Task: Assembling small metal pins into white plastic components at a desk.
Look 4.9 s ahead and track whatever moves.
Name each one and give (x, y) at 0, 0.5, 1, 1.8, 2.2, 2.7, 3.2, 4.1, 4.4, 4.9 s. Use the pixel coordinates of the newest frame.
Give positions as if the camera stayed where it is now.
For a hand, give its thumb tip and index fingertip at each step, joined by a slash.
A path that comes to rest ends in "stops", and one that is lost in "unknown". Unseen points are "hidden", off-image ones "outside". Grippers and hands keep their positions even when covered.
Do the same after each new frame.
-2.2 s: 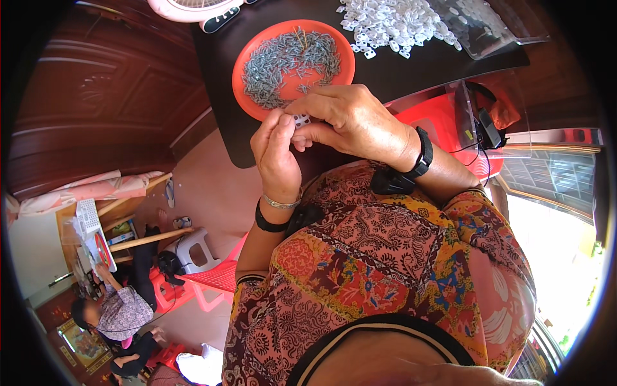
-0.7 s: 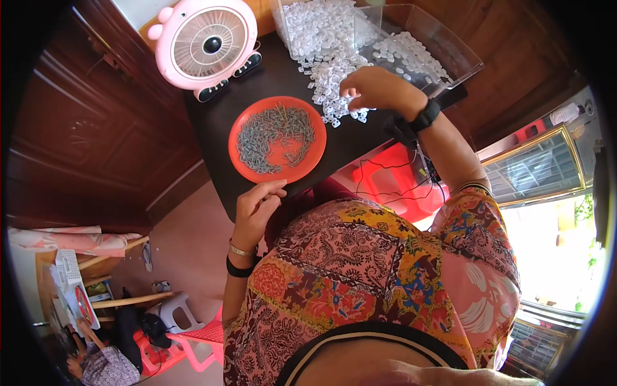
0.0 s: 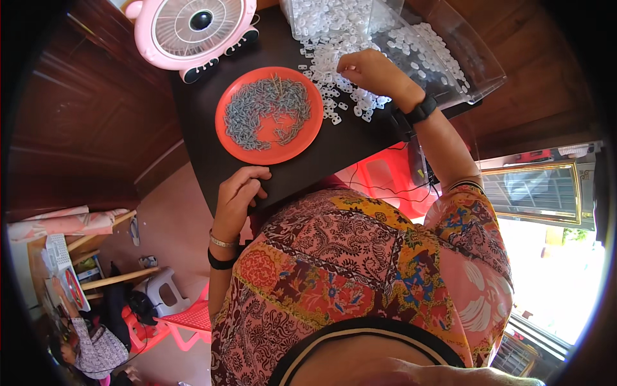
small white plastic clip: hidden hidden (262, 133) (247, 136) (241, 136) (244, 135) (244, 134) (251, 138) (263, 132) (261, 127)
left hand: (257, 182)/(267, 173) (251, 176)/(264, 172) (254, 130)/(264, 139) (257, 142)/(265, 152) (236, 140)/(247, 148) (239, 138)/(249, 148) (240, 137)/(248, 149) (248, 140)/(256, 151) (262, 136)/(263, 137) (260, 132)/(267, 135)
right hand: (345, 74)/(342, 69) (330, 75)/(327, 74) (269, 127)/(263, 127) (264, 138)/(264, 133) (280, 108)/(276, 102) (278, 132)/(279, 130) (266, 127)/(265, 121) (280, 111)/(272, 108) (272, 114)/(267, 113) (267, 129)/(263, 127)

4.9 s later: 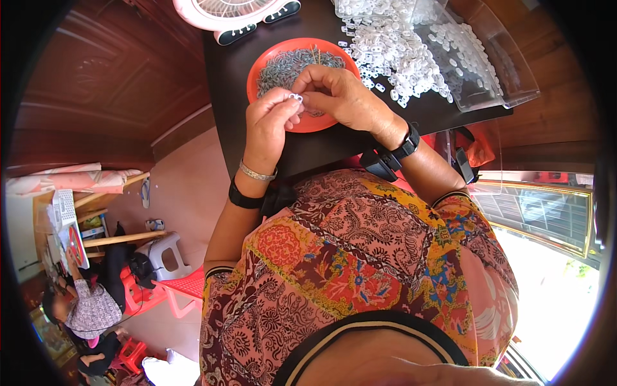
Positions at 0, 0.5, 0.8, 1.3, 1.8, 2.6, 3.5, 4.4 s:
small white plastic clip: (296, 97) (291, 97) (295, 101) (292, 102) (292, 103) (294, 107) (296, 108) (270, 62)
left hand: (294, 102)/(300, 107) (289, 100)/(286, 106) (293, 105)/(297, 110) (293, 107)/(290, 114) (290, 105)/(295, 115) (294, 110)/(294, 122) (296, 108)/(299, 121) (265, 64)/(274, 77)
right hand: (302, 100)/(298, 97) (309, 86)/(305, 79) (305, 94)/(301, 88) (304, 106)/(298, 103) (303, 106)/(302, 103) (303, 101)/(297, 96) (315, 90)/(307, 84) (367, 37)/(364, 31)

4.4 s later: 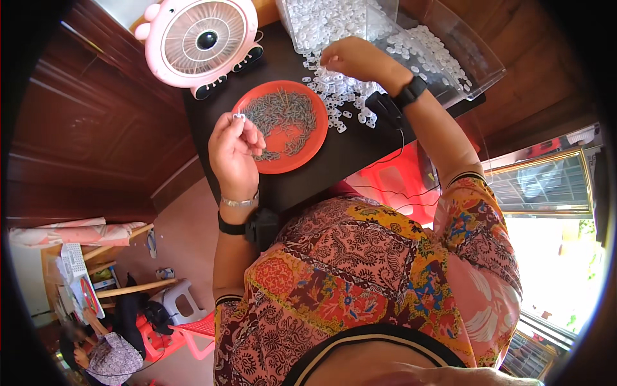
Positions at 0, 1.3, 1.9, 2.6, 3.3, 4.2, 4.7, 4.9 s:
small white plastic clip: (239, 117) (245, 115) (244, 116) (240, 131) (251, 139) (250, 136) (256, 137) (255, 141)
white two-hole plastic plate: hidden hidden hidden (282, 82) (253, 123) (250, 128) (254, 131) (254, 133)
left hand: (235, 120)/(245, 129) (242, 116)/(251, 123) (242, 117)/(251, 122) (236, 133)/(248, 140) (248, 141)/(255, 149) (248, 136)/(258, 144) (248, 136)/(260, 139) (244, 136)/(258, 137)
right hand: (326, 68)/(323, 63) (334, 65)/(332, 65) (343, 62)/(341, 58) (283, 80)/(275, 78) (259, 119)/(247, 119) (261, 141)/(248, 131) (266, 144)/(252, 130) (265, 148)/(250, 132)

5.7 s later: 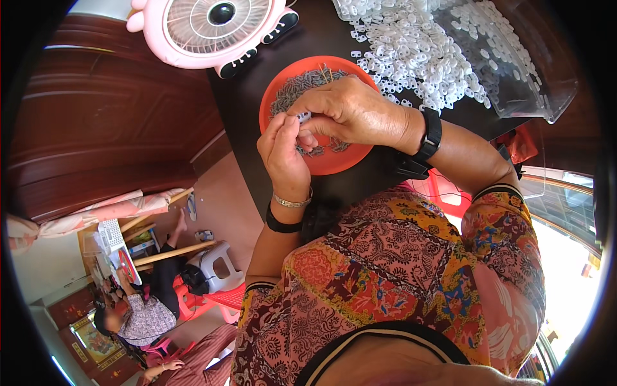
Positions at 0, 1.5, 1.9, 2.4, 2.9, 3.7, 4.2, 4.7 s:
small white plastic clip: hidden hidden (327, 67) (315, 103) stops
left hand: (289, 117)/(305, 123) (293, 111)/(309, 118) (303, 107)/(317, 108) (310, 105)/(319, 113) stops
right hand: (307, 132)/(296, 117) (353, 52)/(350, 48) (330, 60)/(330, 62) (321, 103)/(323, 103) (320, 101)/(323, 100) (370, 53)/(368, 51) (378, 37)/(368, 37) (376, 36)/(367, 34)

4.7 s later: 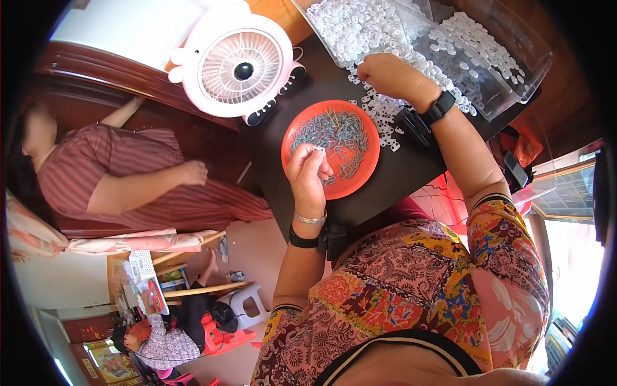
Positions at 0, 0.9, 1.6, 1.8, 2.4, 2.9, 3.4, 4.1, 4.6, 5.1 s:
small white plastic clip: (319, 150) (318, 150) (303, 150) (299, 147) (307, 145) (309, 146) (372, 210) (276, 133) (291, 129) (320, 128)
left hand: (315, 151)/(322, 156) (318, 153)/(323, 159) (301, 152)/(306, 153) (299, 149)/(303, 152) (308, 146)/(310, 150) (307, 148)/(313, 152) (364, 213)/(374, 216) (272, 135)/(286, 137) (288, 129)/(297, 133) (320, 129)/(324, 134)
right hand: (372, 77)/(363, 77) (361, 77)/(359, 76) (347, 87)/(343, 80) (343, 84)/(343, 82) (349, 87)/(346, 87) (363, 71)/(360, 72) (370, 67)/(370, 66) (343, 138)/(335, 128) (331, 136)/(331, 128) (319, 116)/(322, 118)

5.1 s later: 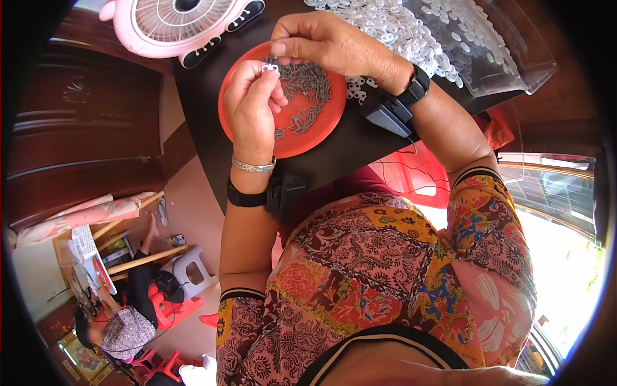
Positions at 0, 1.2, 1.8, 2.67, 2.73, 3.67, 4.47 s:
small white plastic clip: (271, 69) (273, 74) (274, 71) (265, 70) (260, 69) hidden (247, 68)
left hand: (271, 70)/(276, 76) (275, 75)/(277, 85) (275, 72)/(278, 80) (262, 71)/(268, 80) (258, 71)/(265, 79) unknown
right hand: (272, 53)/(275, 56) (267, 66)/(281, 62) (276, 55)/(282, 56) (295, 23)/(299, 25) (314, 8)/(319, 9) (335, 27)/(337, 24) (333, 14)/(332, 15)

